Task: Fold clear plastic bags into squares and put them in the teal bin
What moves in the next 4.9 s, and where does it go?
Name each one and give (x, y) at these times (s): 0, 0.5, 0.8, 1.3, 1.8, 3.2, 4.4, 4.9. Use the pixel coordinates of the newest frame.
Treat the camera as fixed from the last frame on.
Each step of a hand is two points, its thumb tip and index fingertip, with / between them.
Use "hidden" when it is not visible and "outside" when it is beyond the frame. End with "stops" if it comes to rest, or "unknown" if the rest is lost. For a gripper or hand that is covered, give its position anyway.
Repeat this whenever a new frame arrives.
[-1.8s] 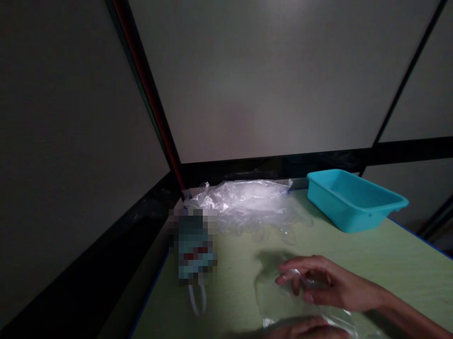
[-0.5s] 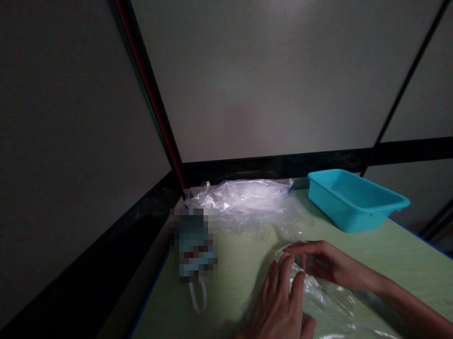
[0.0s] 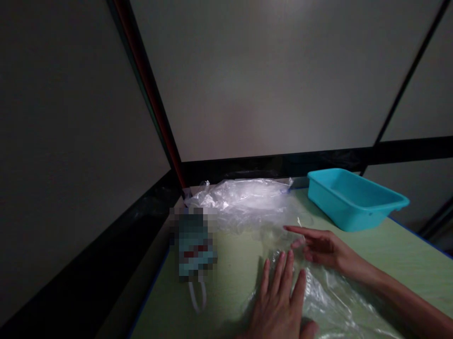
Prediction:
clear plastic bag: (315, 297) (317, 294) (317, 296) (317, 304) (320, 306) (328, 309) (330, 316) (325, 318)
left hand: (316, 331)/(306, 272) (313, 330)/(308, 275) (310, 332)/(306, 277) (310, 329)/(305, 275) (309, 331)/(306, 278) outside/(324, 299) (341, 297)/(316, 249) (337, 290)/(310, 247)
right hand: (303, 256)/(286, 229) (310, 228)/(303, 209) (309, 240)/(303, 233) (302, 272)/(290, 242) (307, 250)/(302, 226) (300, 268)/(281, 242) (304, 248)/(288, 229) (305, 243)/(291, 226)

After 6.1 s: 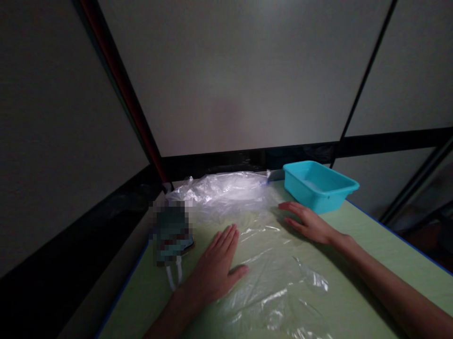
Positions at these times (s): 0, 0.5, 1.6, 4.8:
clear plastic bag: (268, 282) (273, 285) (274, 277) (267, 259)
left hand: (244, 268)/(241, 233) (259, 297)/(264, 252) (309, 268)/(294, 234) (252, 281)/(260, 262)
right hand: (284, 219)/(277, 211) (287, 245)/(299, 264) (295, 261)/(284, 235) unknown

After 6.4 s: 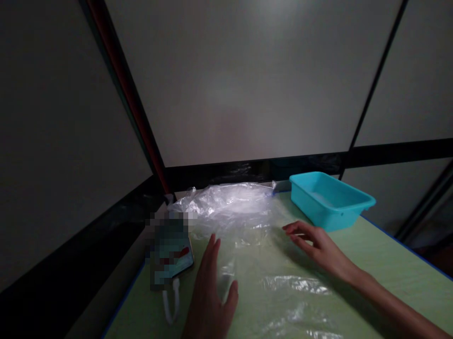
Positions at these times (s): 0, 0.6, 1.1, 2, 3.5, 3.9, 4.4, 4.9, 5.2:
clear plastic bag: (276, 287) (272, 295) (278, 298) (275, 305) (272, 294) (272, 295) (281, 307) stops
left hand: (229, 277)/(220, 243) (237, 295)/(249, 280) (305, 302)/(289, 257) (252, 294)/(243, 259) (227, 246)/(232, 250) (227, 247)/(232, 255) (225, 248)/(236, 259) (255, 289)/(258, 258) (263, 306)/(263, 264)
right hand: (290, 236)/(285, 232) (282, 312)/(270, 257) (304, 292)/(291, 255) (304, 296)/(292, 257) (274, 240)/(274, 241) (275, 239)/(276, 245) (285, 238)/(284, 245) (278, 309)/(261, 254) (281, 329)/(263, 262)

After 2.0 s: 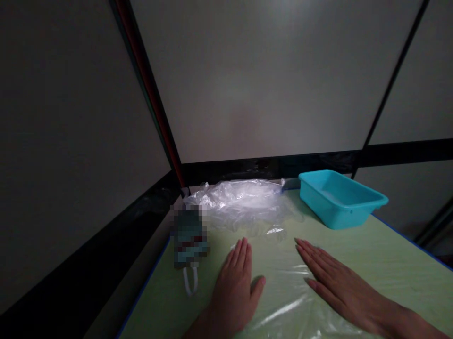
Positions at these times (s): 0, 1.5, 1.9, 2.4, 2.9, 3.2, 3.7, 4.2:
clear plastic bag: (282, 290) (279, 281) (278, 281) (287, 290) (286, 291) (287, 291) (282, 290) (289, 285)
left hand: (260, 279)/(252, 248) (237, 235)/(242, 240) (238, 236)/(242, 244) (236, 236)/(246, 247) (263, 274)/(266, 248) (271, 290)/(271, 253) (267, 304)/(265, 258) (265, 277)/(266, 247)
right hand: (310, 284)/(298, 249) (281, 233)/(282, 235) (282, 233)/(284, 238) (293, 230)/(291, 237) (285, 291)/(270, 244) (287, 310)/(271, 252) (288, 312)/(271, 254) (300, 244)/(294, 253)

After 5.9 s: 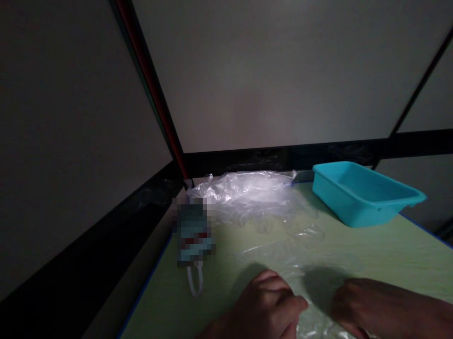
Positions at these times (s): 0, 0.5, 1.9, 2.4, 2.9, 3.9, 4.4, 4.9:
left hand: (297, 313)/(305, 316) (299, 317)/(300, 322) (311, 338)/(313, 336) (307, 335)/(306, 334) (311, 338)/(311, 337) outside/(333, 338) outside/(333, 325) outside

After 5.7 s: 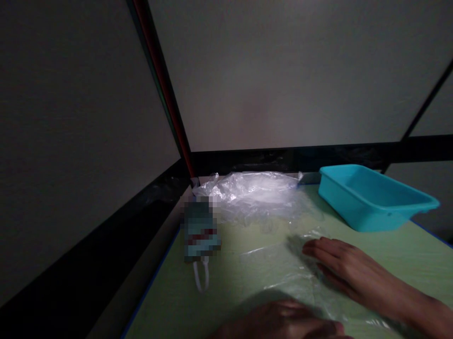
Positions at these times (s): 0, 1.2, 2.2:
left hand: outside outside outside/(312, 336)
right hand: (319, 267)/(301, 258) (302, 272)/(290, 241) (308, 258)/(297, 239)

